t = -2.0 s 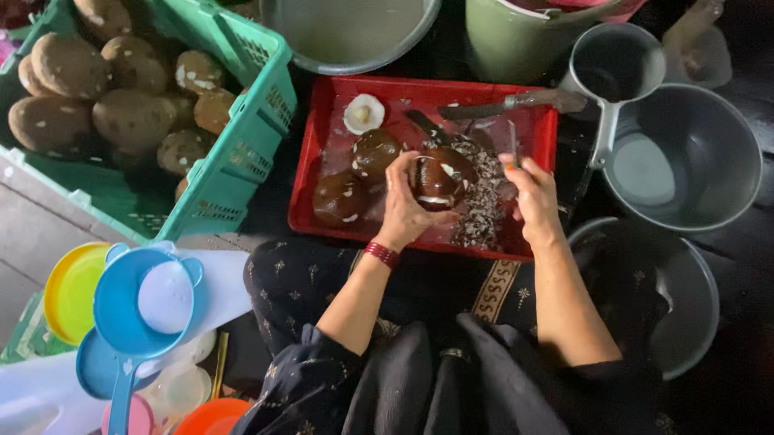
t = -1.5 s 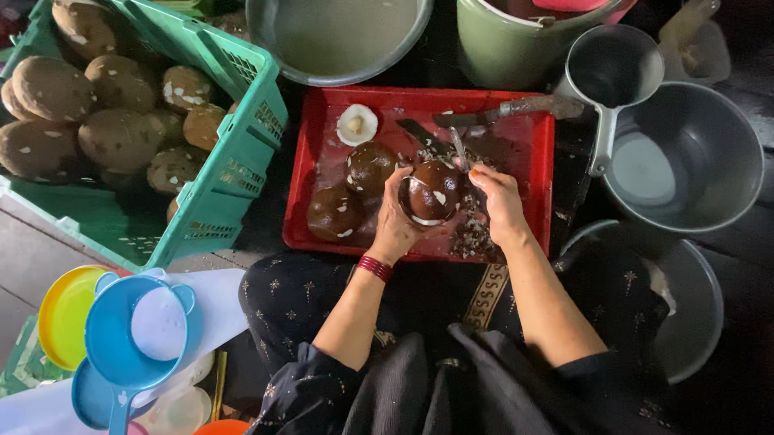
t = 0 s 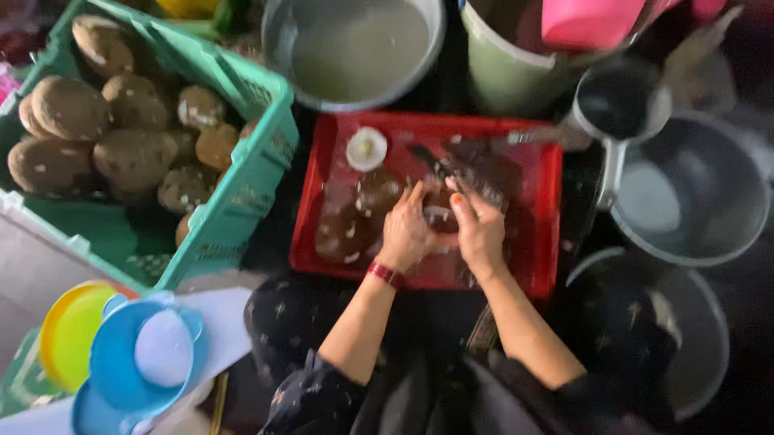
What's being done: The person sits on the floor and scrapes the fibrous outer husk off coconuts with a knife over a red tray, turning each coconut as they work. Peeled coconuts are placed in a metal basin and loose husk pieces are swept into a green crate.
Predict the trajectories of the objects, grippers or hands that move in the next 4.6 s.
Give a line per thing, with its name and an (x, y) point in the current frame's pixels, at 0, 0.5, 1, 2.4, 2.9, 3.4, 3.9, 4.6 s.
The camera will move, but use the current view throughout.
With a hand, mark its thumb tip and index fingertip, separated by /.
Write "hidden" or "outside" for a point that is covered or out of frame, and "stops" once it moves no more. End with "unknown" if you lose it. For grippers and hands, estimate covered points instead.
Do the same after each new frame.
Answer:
brown-skinned coconut: (440, 211) (447, 217) (436, 217) (443, 228) (452, 224) (454, 225) (446, 224) (440, 224)
small metal peeling knife: (457, 187) (470, 187) hidden (433, 212) (470, 194) (474, 195) (461, 204) (432, 213)
left hand: (458, 238)/(437, 194) (456, 248)/(442, 195) (452, 241)/(445, 191) (461, 234)/(448, 195) (452, 235)/(441, 204) (460, 256)/(451, 191) (458, 242)/(450, 192) (449, 222)/(448, 189)
right hand: (461, 196)/(457, 178) (460, 197)/(454, 191) (454, 208)/(456, 199) (455, 220)/(458, 203) (463, 209)/(466, 195) (482, 204)/(472, 198) (462, 214)/(466, 197) (452, 224)/(455, 205)

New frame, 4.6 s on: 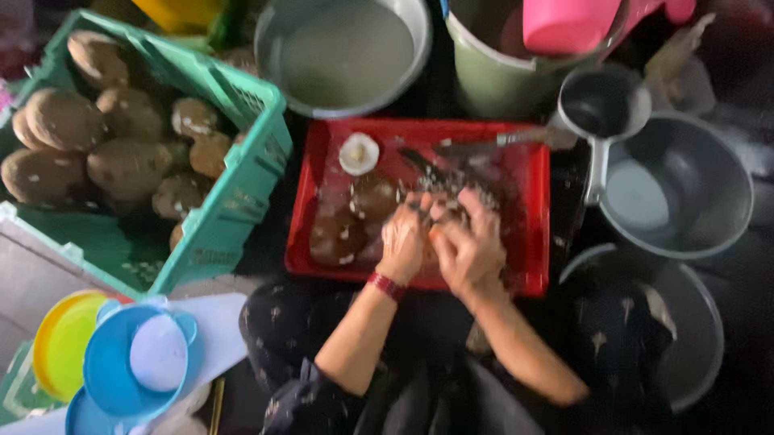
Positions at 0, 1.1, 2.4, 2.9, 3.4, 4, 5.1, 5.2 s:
brown-skinned coconut: (434, 227) (431, 232) (437, 223) (443, 226) (446, 221) (447, 226) (440, 221) (448, 220)
small metal peeling knife: (426, 216) (426, 206) (455, 203) (454, 200) (470, 193) (454, 190) (454, 198) (461, 183)
left hand: (443, 225)/(441, 193) (436, 230)/(430, 199) (442, 236)/(428, 206) (448, 245)/(436, 201) (460, 252)/(436, 192) (446, 250)/(431, 202) (460, 238)/(441, 195) (457, 247)/(440, 199)
right hand: (445, 226)/(448, 208) (449, 214)/(450, 200) (450, 208)/(449, 195) (452, 208)/(451, 194) (464, 214)/(459, 207) (455, 204)/(449, 201) (449, 214)/(450, 202) (456, 199)/(450, 192)

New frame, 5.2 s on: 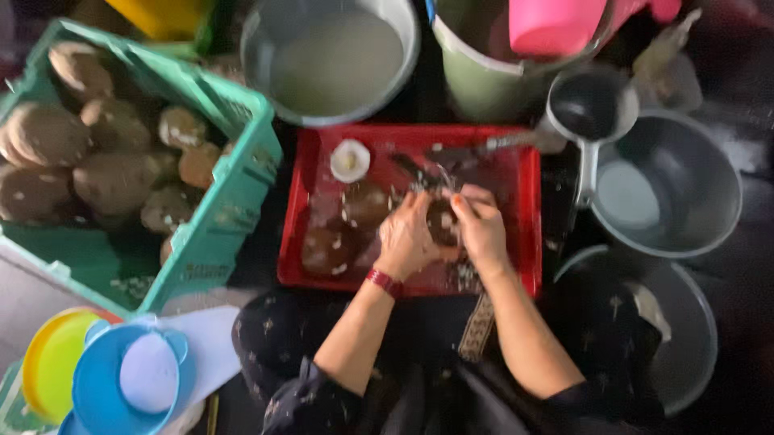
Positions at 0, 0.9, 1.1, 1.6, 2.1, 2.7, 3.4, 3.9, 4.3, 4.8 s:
small metal peeling knife: (452, 186) (451, 196) (449, 202) (448, 204) (482, 180) (470, 187) (455, 196) (472, 191) (458, 192) (462, 198)
left hand: (450, 250)/(433, 203) (444, 241)/(428, 205) (451, 239)/(442, 199) (455, 256)/(442, 209) (456, 254)/(419, 195) (456, 251)/(445, 202) (461, 263)/(444, 205) (461, 263)/(440, 204) (451, 251)/(444, 204) (457, 254)/(443, 205)
right hand: (448, 203)/(442, 196) (447, 203)/(447, 193) (446, 211)/(446, 198) (446, 224)/(445, 210) (476, 194)/(464, 194) (456, 222)/(454, 208) (448, 201)/(445, 196) (472, 202)/(460, 206) (451, 212)/(449, 206) (456, 210)/(452, 202)

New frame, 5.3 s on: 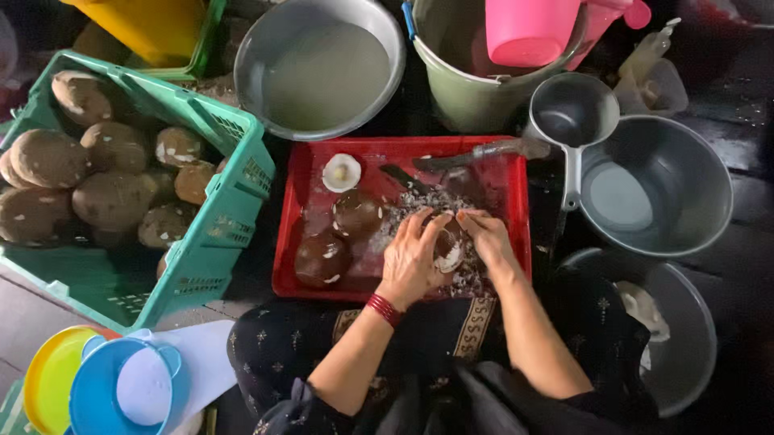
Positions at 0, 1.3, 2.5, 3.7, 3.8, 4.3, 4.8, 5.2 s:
small metal peeling knife: (457, 210) (457, 204) (450, 211) (450, 199) (449, 198) (438, 225) (452, 206) (449, 210)
left hand: (448, 271)/(449, 213) (450, 268)/(441, 210) (455, 256)/(434, 201) (449, 264)/(431, 208) (450, 270)/(429, 209) (451, 263)/(431, 216) stops
right hand: (456, 210)/(454, 208) (454, 211)/(450, 205) (457, 218)/(454, 212) (463, 214)/(451, 213) (459, 216)/(447, 213) (447, 228)/(444, 216) (443, 223)/(438, 216) (439, 215)/(439, 213)

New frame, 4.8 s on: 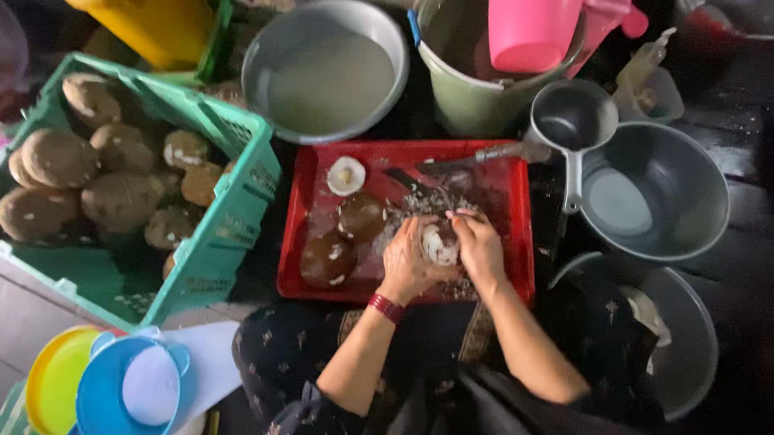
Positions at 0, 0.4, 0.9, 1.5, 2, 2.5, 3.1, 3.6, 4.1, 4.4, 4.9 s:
left hand: (454, 266)/(434, 223) (450, 267)/(437, 219) (451, 267)/(432, 214) (447, 255)/(437, 213) (441, 266)/(447, 214) (450, 260)/(436, 209) (443, 267)/(430, 215) (447, 257)/(427, 207) (442, 259)/(432, 213) stops
right hand: (446, 225)/(441, 218) (442, 217)/(442, 215) (462, 219)/(457, 217) (444, 223)/(440, 213) (463, 205)/(455, 202) (443, 215)/(440, 201) (450, 221)/(447, 215) (443, 221)/(443, 207) (448, 218)/(447, 207) (440, 215)/(438, 204) (449, 215)/(450, 210)

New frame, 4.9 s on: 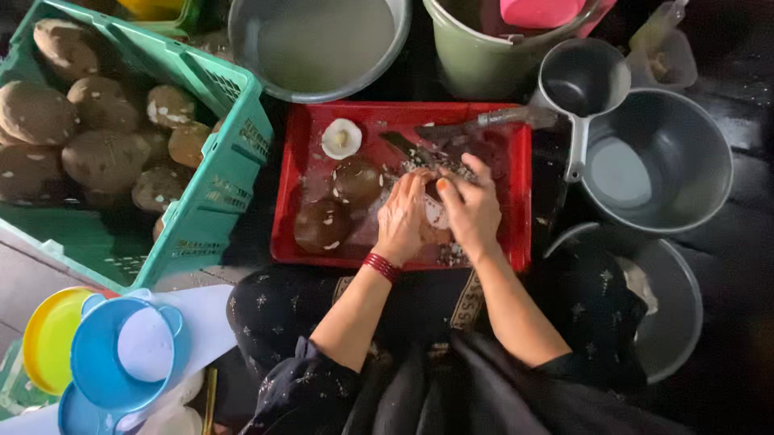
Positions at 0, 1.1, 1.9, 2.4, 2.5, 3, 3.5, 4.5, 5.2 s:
small metal peeling knife: (452, 173) (455, 165) (442, 168) (437, 166) (440, 167) (450, 173) (445, 174) (433, 178) hidden
left hand: (438, 232)/(424, 181) (440, 225)/(437, 183) (453, 227)/(412, 164) (441, 227)/(421, 178) (439, 221)/(426, 185) (442, 246)/(432, 181) (447, 242)/(437, 190) (446, 237)/(433, 189) (449, 239)/(430, 191)
right hand: (448, 183)/(449, 178) (446, 187)/(445, 173) (456, 178)/(447, 171) (437, 177)/(431, 174) (435, 194)/(435, 179) (454, 183)/(441, 184) (448, 186)/(439, 184) (434, 196)/(435, 189) (431, 184)/(433, 185)

